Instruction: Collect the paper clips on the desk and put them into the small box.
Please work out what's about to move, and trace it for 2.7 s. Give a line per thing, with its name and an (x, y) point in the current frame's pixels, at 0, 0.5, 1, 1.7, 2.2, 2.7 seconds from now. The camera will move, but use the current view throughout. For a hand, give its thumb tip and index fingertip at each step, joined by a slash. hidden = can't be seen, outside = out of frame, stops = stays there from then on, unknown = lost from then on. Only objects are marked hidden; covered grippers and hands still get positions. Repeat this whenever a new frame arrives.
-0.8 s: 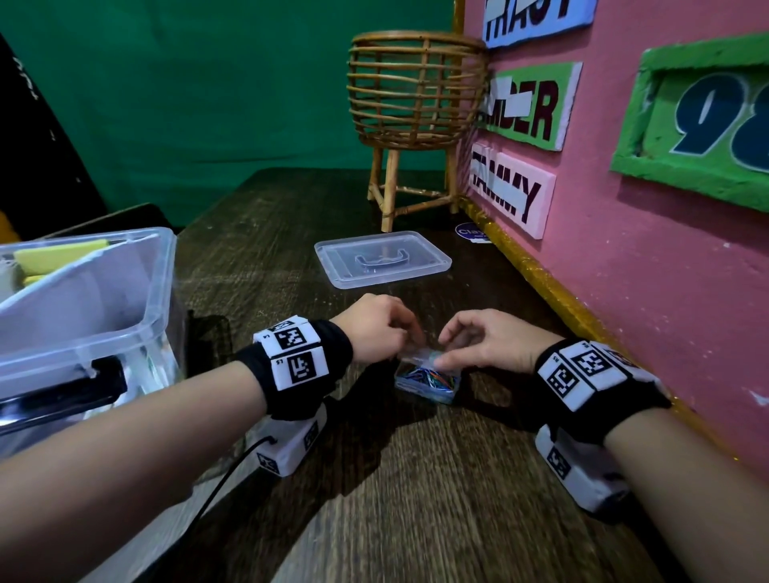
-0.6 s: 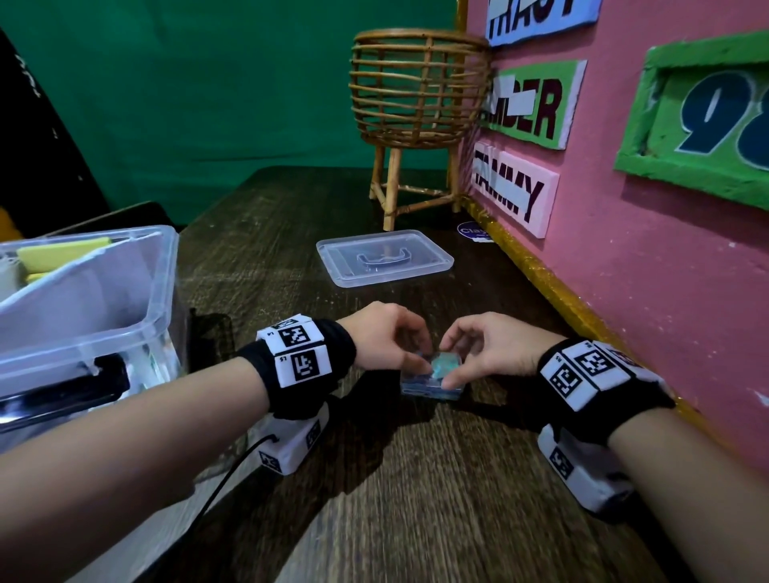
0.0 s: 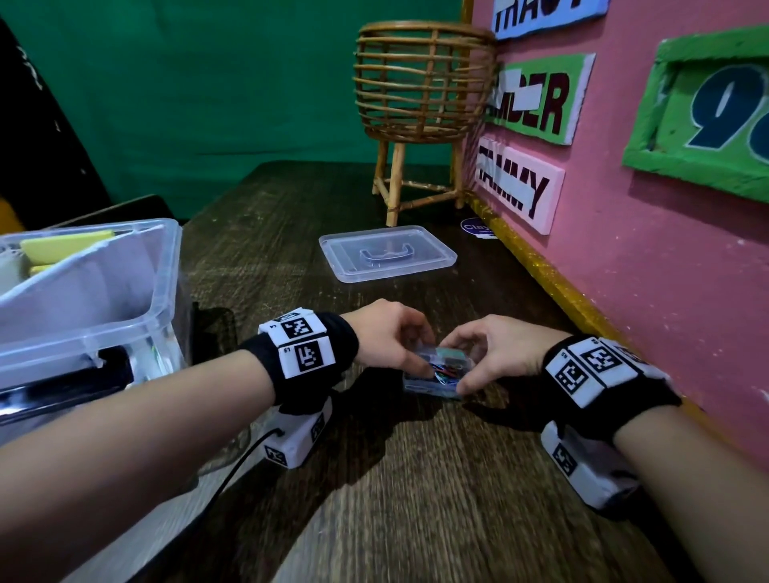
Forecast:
small clear plastic box of paper clips: (436, 371) (434, 373) (436, 377) (434, 377) (438, 333) hidden
left hand: (434, 375)/(434, 347) (448, 359)/(445, 346) (438, 374)/(443, 352) (437, 385)/(445, 355) (434, 351)/(421, 318) unknown
right hand: (453, 390)/(436, 356) (455, 397)/(436, 351) (458, 401)/(434, 356) (445, 393)/(432, 359) (450, 368)/(439, 319) unknown

